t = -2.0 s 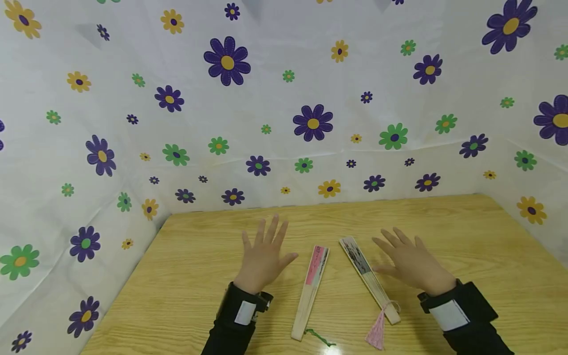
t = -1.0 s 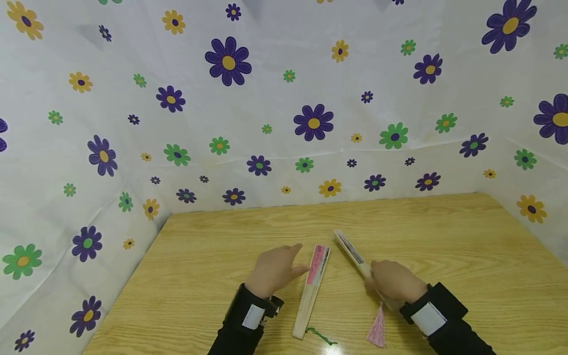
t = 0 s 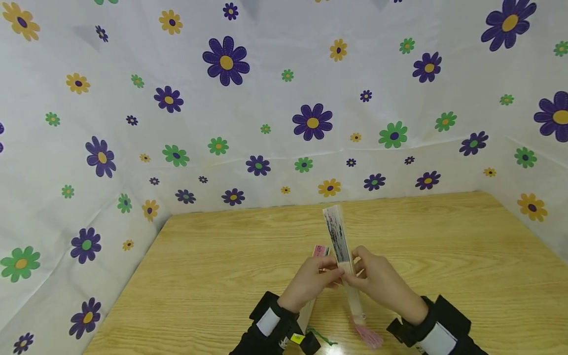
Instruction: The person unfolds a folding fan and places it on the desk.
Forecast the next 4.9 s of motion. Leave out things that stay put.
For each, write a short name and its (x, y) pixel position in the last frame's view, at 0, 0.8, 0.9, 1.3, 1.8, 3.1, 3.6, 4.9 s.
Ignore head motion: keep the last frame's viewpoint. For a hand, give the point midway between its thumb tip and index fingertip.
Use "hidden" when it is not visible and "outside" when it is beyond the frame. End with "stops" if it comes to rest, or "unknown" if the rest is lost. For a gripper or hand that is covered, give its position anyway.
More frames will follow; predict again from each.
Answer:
white painted folding fan with pink tassel: (343, 258) (342, 255) (343, 255) (343, 254) (343, 250) (344, 244) (344, 240) (345, 233)
left hand: (332, 266) (330, 263) (329, 263) (329, 264) (328, 263) (326, 260) (325, 258) (321, 254)
right hand: (334, 263) (335, 258) (337, 257) (339, 256) (345, 253) (351, 248) (354, 247) (359, 241)

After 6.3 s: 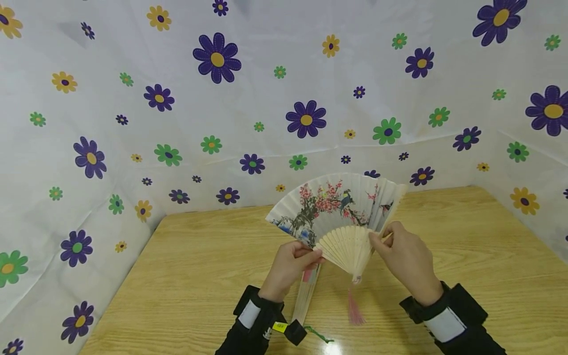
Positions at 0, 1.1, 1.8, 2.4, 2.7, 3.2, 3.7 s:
white painted folding fan with pink tassel: (339, 221) (340, 212) (341, 209) (340, 205) (339, 203) stops
left hand: (310, 246) (305, 242) (300, 239) (296, 237) (293, 234) stops
right hand: (363, 233) (365, 227) (369, 227) (371, 228) stops

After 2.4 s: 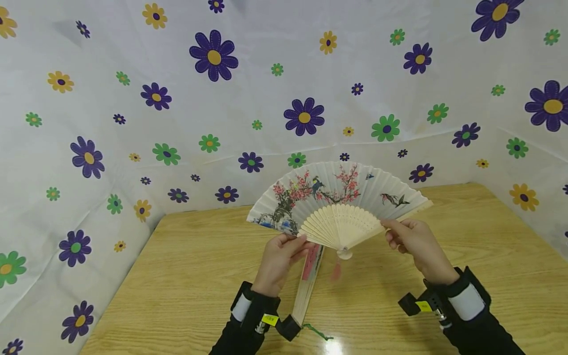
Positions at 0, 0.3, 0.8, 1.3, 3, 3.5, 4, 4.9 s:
white painted folding fan with pink tassel: (338, 203) (337, 201) (334, 198) (334, 199) (430, 237) stops
pink folding fan with green cord: (307, 282) (307, 282) (307, 282) (307, 282) (307, 282) (304, 281) (311, 280) (323, 232)
left hand: (295, 235) (292, 232) (289, 230) (290, 230) (287, 211) (231, 209) (241, 209) (312, 233)
right hand: (369, 225) (370, 225) (369, 224) (373, 223) (383, 235) (292, 284) (296, 283) (313, 243)

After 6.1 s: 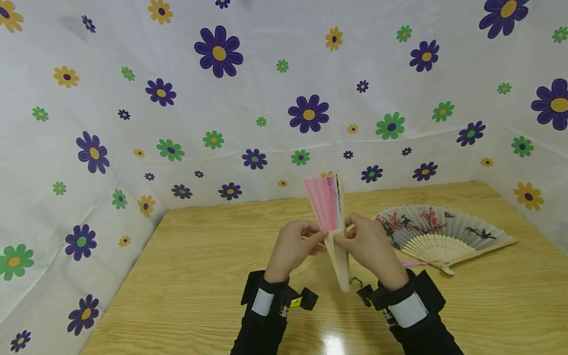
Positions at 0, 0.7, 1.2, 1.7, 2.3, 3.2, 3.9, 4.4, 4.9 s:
pink folding fan with green cord: (332, 226) (332, 224) (332, 222) (332, 218) (333, 216) (335, 208) (334, 202) (334, 196) (334, 192)
left hand: (316, 230) (314, 232) (311, 231) (308, 229) (304, 228) (299, 226) (295, 221) (291, 217) (288, 214)
right hand: (326, 230) (332, 229) (335, 227) (340, 225) (342, 225) (352, 222) (357, 217) (360, 214) (361, 211)

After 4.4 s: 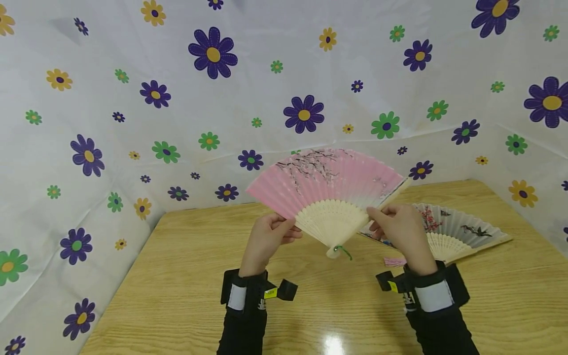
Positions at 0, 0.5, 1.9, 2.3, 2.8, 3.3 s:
pink folding fan with green cord: (330, 196) (329, 192) (325, 184) (321, 180) (314, 179) hidden
left hand: (287, 218) (285, 215) (276, 209) (272, 207) (263, 205) unknown
right hand: (356, 213) (358, 210) (360, 204) (356, 202) (353, 201) unknown

